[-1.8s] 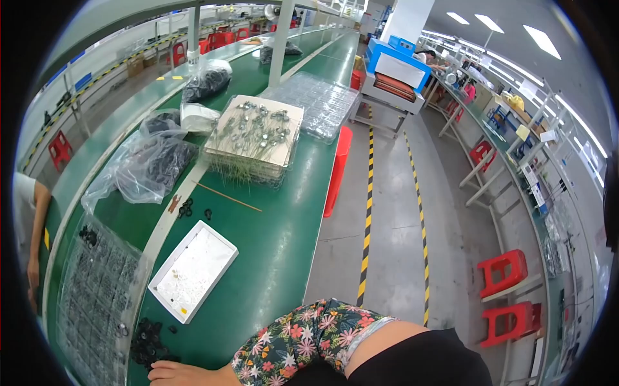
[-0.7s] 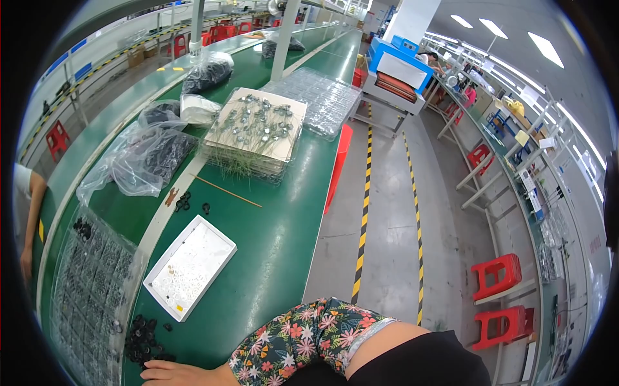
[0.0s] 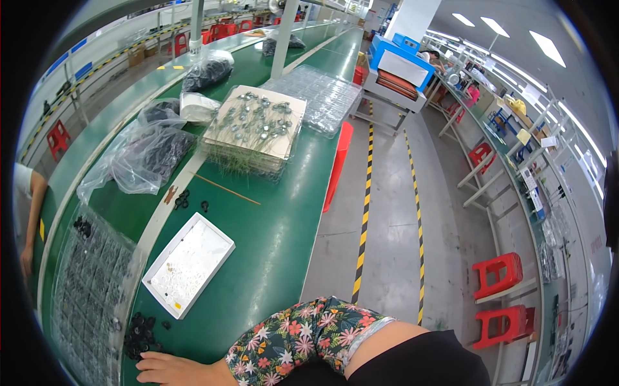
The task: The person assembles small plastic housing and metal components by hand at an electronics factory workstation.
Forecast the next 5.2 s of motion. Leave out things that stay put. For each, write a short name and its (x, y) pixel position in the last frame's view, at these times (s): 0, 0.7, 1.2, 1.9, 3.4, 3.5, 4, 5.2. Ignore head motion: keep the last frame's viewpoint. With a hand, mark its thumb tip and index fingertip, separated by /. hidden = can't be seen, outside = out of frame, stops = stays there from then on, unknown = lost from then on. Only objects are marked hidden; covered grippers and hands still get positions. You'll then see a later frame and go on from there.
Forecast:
left hand: outside outside outside outside/(164, 385) outside/(219, 382) outside/(221, 384) outside outside
right hand: outside outside outside (178, 378)/(173, 377) (156, 353)/(155, 350) (173, 367)/(172, 365) (189, 376)/(187, 374) outside

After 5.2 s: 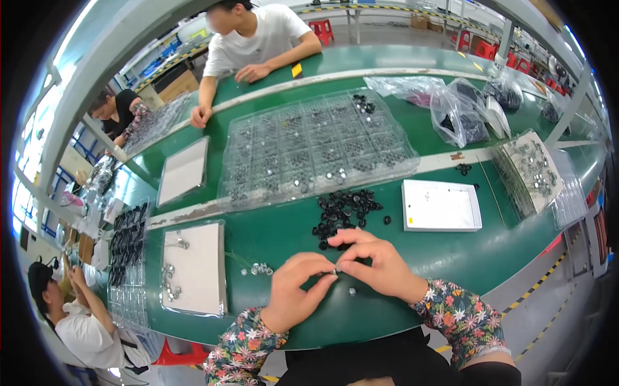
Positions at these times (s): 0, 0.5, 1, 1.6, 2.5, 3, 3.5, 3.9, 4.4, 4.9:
small round silver component with thin wires: (337, 269) (347, 250) (339, 272) (343, 269) (335, 275) (331, 276) (333, 271) (339, 266) (333, 269) (335, 270)
left hand: (336, 277)/(333, 268) (300, 257)/(302, 245) (353, 283)/(338, 273) (335, 275)/(339, 261) (336, 285)/(336, 270) (330, 282)/(333, 269) (331, 277)/(335, 265) (336, 280)/(338, 265) (331, 275)/(330, 263) (333, 276)/(331, 265)
right hand: (347, 269)/(344, 266) (356, 256)/(352, 252) (348, 271)/(349, 271) (352, 266)/(345, 265) (348, 283)/(345, 281) (349, 285)/(350, 279) (350, 284)/(348, 269) (354, 274)/(356, 268) stops

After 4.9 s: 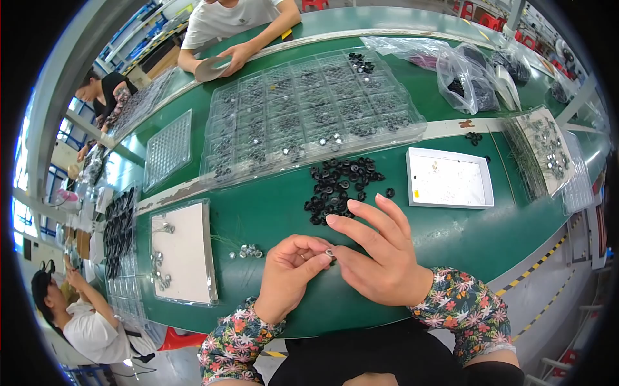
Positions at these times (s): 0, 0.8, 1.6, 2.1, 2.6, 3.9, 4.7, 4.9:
small round silver component with thin wires: (330, 254) (333, 251) (335, 252) (335, 253) (324, 244) (373, 205) (352, 235) (345, 241)
black plastic ring housing: (360, 243) (360, 243) (360, 243) (360, 243) (360, 243) (359, 242) (334, 237) (337, 241)
left hand: (328, 259)/(326, 247) (332, 256)/(331, 248) (331, 255)/(331, 248) (333, 256)/(334, 244) (315, 240)/(323, 243) (365, 248)/(364, 233) (339, 248)/(340, 226) (341, 253)/(341, 230)
right hand: (352, 257)/(349, 250) (349, 256)/(350, 250) (349, 252)/(353, 253) (366, 236)/(371, 235) (443, 175)/(444, 168) (384, 211)/(386, 200) (361, 241)/(362, 230) (357, 247)/(357, 237)

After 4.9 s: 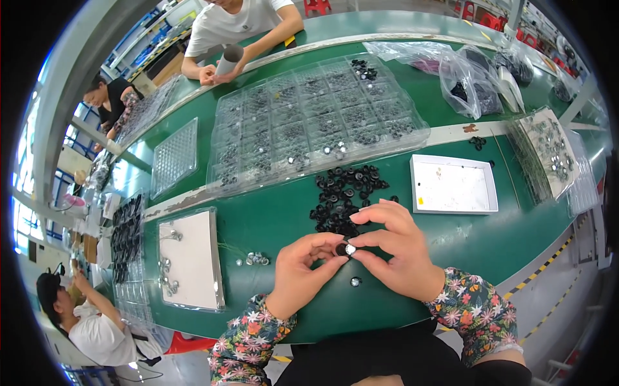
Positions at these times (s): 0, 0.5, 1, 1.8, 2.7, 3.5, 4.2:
small round silver component with thin wires: (350, 249) (348, 256) (348, 255) (349, 260) (351, 267) (343, 257) (349, 266)
black plastic ring housing: (342, 250) (346, 255) (345, 255) (348, 259) (352, 267) (345, 257) (351, 266)
left hand: (346, 260)/(346, 238) (350, 269)/(349, 245) (346, 266)/(347, 244) (345, 270)/(350, 253) (348, 277)/(354, 261) (342, 266)/(343, 250) (346, 276)/(349, 261)
right hand: (362, 255)/(362, 245) (361, 260)/(362, 253) (363, 259)/(364, 254) (362, 265)/(365, 257) (357, 275)/(364, 257) (355, 264)/(359, 252) (356, 267)/(366, 258)

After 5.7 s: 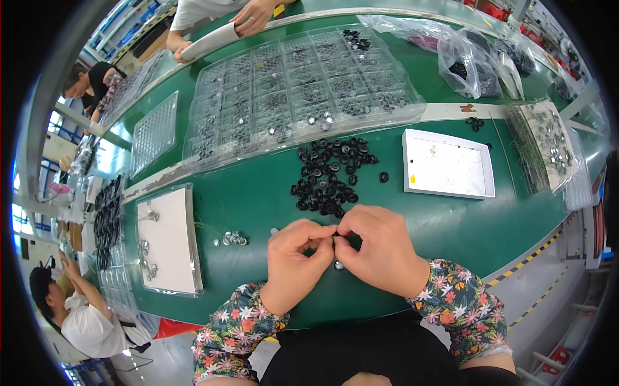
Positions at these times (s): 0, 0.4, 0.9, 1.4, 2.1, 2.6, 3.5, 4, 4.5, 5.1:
small round silver component with thin wires: (336, 234) (332, 232) (334, 228) (325, 225) (304, 217) (340, 254) (336, 258) stops
black plastic ring housing: (336, 234) (332, 232) (333, 227) (326, 225) (304, 216) (340, 254) (336, 258) stops
small round silver component with thin wires: (275, 232) (275, 232) (275, 232) (275, 232) (275, 232) (275, 232) (275, 232) (311, 234) stops
left hand: (333, 236)/(338, 229) (332, 235)/(337, 226) (334, 233)/(339, 220) (330, 233)/(334, 210) (308, 224)/(313, 206) (342, 261)/(346, 246) (281, 236)/(279, 226) (304, 237)/(317, 217) (318, 242)/(323, 223) (314, 243)/(316, 227)
right hand: (346, 236)/(352, 233) (346, 235)/(350, 231) (346, 230)/(353, 228) (346, 230)/(344, 223) (394, 196)/(396, 196) (368, 256)/(364, 246) (364, 260)/(362, 244) (338, 261)/(335, 237) (346, 247)/(345, 235) (345, 240)/(348, 237)

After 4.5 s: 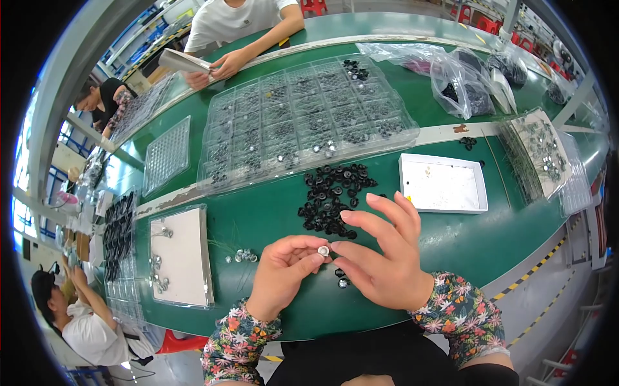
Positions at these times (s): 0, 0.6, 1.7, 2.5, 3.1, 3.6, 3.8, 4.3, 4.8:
small round silver component with thin wires: (323, 252) (319, 251) (326, 257) (335, 258) (336, 258) (333, 256) (333, 255) (330, 255) (322, 243)
left hand: (323, 258)/(327, 241) (319, 259)/(321, 244) (326, 261)/(328, 251) (329, 260)/(334, 253) (329, 258)/(332, 254) (329, 256)/(332, 253) (329, 255)/(331, 251) (327, 256)/(333, 248) (313, 242)/(323, 241)
right hand: (348, 262)/(347, 251) (347, 256)/(350, 253) (348, 264)/(346, 258) (347, 258)/(350, 257) (346, 257)/(349, 258) (346, 260)/(349, 258) (344, 261)/(349, 259) (370, 236)/(373, 233) (419, 186)/(421, 182)

